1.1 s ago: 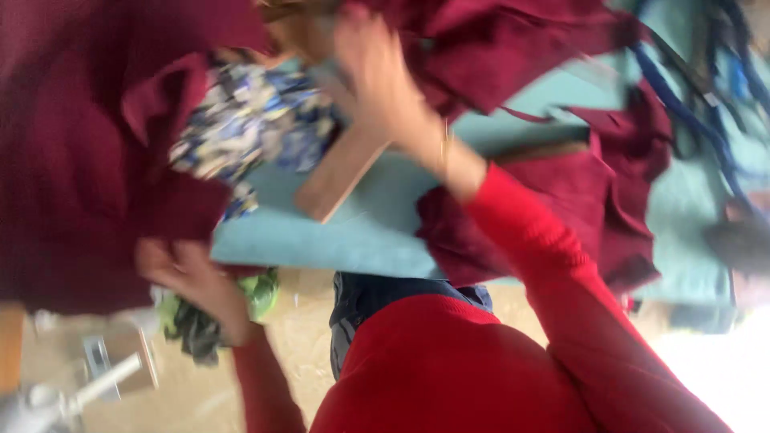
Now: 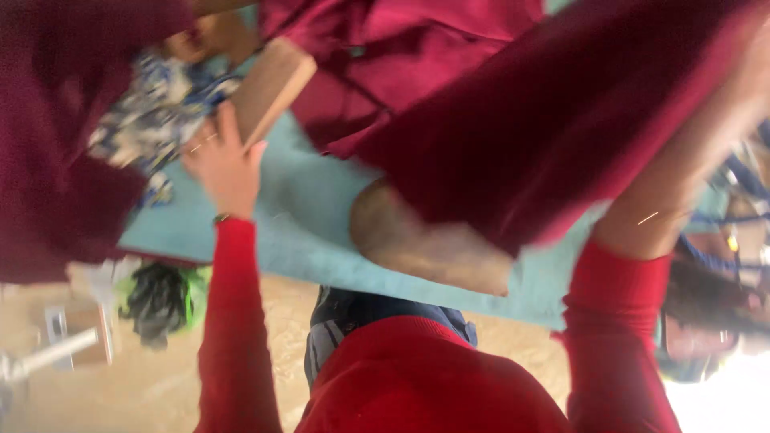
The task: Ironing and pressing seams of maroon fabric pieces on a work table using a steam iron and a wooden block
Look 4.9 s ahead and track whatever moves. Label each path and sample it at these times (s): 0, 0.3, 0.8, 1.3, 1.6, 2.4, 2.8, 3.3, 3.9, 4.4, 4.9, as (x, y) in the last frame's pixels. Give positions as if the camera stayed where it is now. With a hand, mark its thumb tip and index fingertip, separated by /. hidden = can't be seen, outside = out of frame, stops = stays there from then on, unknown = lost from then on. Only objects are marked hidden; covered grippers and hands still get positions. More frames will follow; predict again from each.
wooden pressing block: (267, 94) (248, 101) (188, 133) (168, 132) stops
maroon fabric panel: (553, 126) (465, 1) (316, 28) stops
narrow maroon sleeve piece: (84, 60) (84, 60) (84, 60) (143, 79) outside outside outside outside outside outside outside
maroon garment piece: (42, 168) (42, 168) (42, 168) (42, 168) (42, 168) (42, 168) (42, 168) (42, 168) (42, 168) (69, 141) (89, 211)
left hand: (262, 145)/(222, 106) (260, 151)/(216, 112) (198, 211)/(175, 188) (2, 222)/outside outside outside outside outside (83, 226)/(130, 205) (67, 263)/(86, 254) outside
right hand: (697, 70)/(704, 44) (574, 49)/(594, 36) (187, 134)/(181, 100) outside outside outside (77, 70)/(90, 56) (73, 138)/(77, 114) outside outside outside

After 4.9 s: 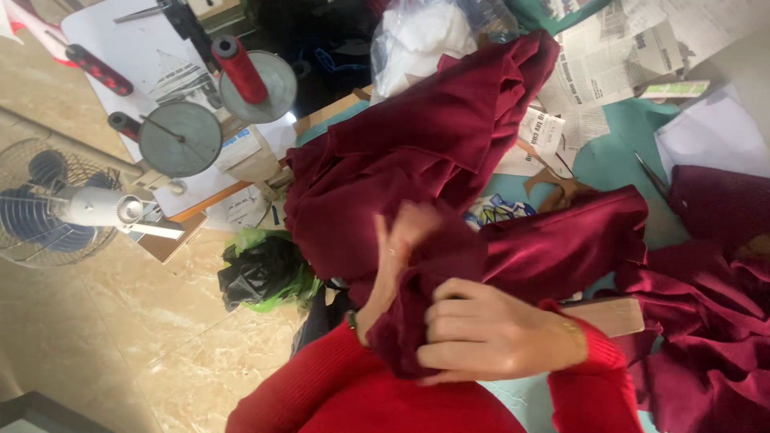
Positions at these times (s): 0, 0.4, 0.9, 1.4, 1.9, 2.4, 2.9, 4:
maroon garment piece: (415, 277) (230, 365) (119, 407) (302, 335) (238, 374) (181, 381) (147, 432) outside
maroon garment piece: (421, 132) (424, 141) (411, 156) (344, 295) hidden hidden hidden hidden
maroon garment piece: hidden hidden hidden (400, 152) (415, 167) (423, 143) (333, 269) outside
left hand: (407, 254)/(409, 227) (244, 396)/(253, 370) (229, 392)/(206, 333) (355, 309)/(319, 255) (314, 299)/(320, 289) outside/(188, 414) outside outside
right hand: (415, 378)/(423, 355) (491, 93)/(517, 75) (475, 83)/(493, 100) (297, 329)/(306, 307) (517, 58)/(563, 60) (538, 94)/(568, 66) (365, 350)/(405, 319) outside

